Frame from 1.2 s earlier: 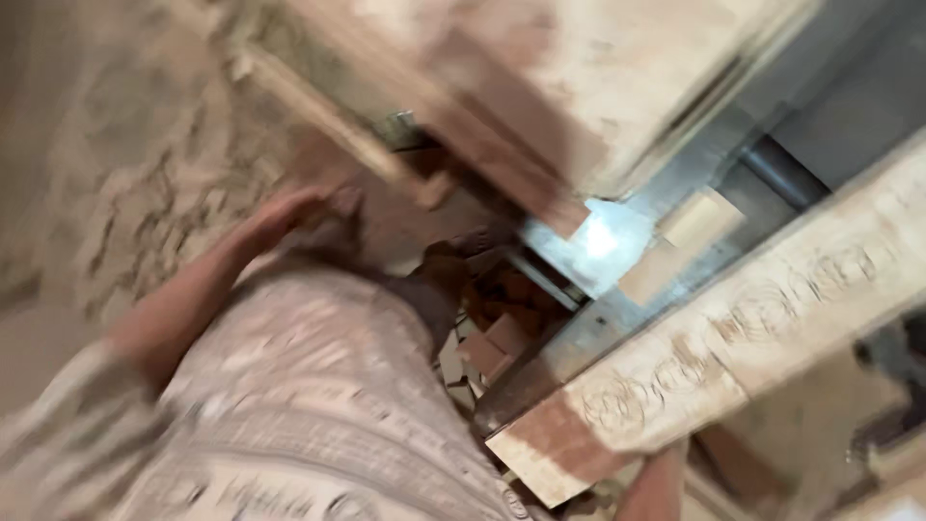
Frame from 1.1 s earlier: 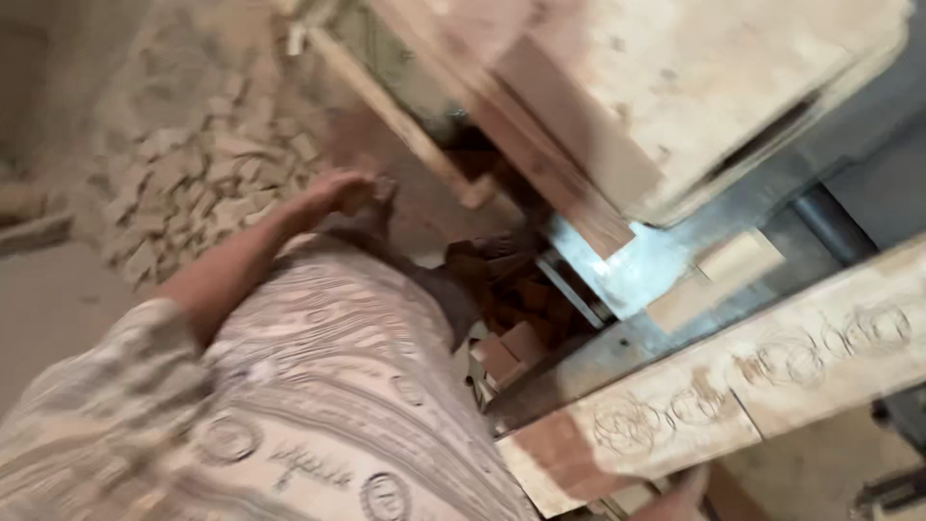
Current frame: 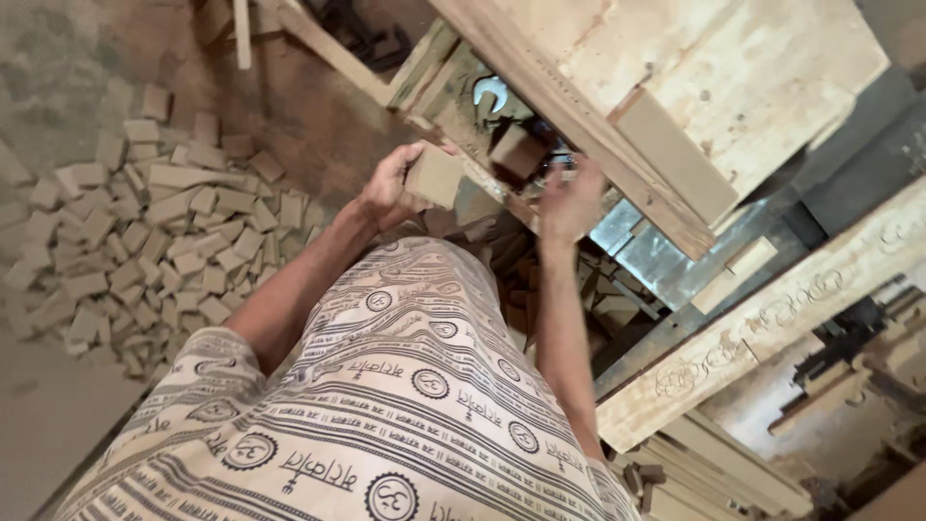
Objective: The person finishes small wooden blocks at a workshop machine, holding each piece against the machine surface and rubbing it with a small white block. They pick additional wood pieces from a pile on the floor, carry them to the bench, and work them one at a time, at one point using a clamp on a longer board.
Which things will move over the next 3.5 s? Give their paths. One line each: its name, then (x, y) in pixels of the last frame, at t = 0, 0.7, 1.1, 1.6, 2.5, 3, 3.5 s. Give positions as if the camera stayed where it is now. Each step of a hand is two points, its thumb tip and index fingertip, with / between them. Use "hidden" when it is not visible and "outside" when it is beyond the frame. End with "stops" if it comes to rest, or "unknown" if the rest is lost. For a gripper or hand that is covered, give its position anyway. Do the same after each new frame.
small tan wooden block: (434, 175) (505, 178) (618, 273) (628, 271) (629, 274) (628, 275) (638, 281)
small brown wooden block: (517, 151) (552, 218) (633, 292) hidden hidden hidden hidden
left hand: (417, 144)/(456, 148) (512, 157)/(524, 155) (632, 273)/(628, 249) (637, 275)/(637, 246) (620, 279)/(626, 243) (627, 281)/(633, 254) (637, 285)/(650, 263)
right hand: (558, 162)/(580, 153) (559, 228)/(565, 198) (635, 295)/(642, 275) (628, 283)/(635, 272) (592, 278)/(662, 278) (596, 269)/(653, 270) (603, 267)/(663, 281)

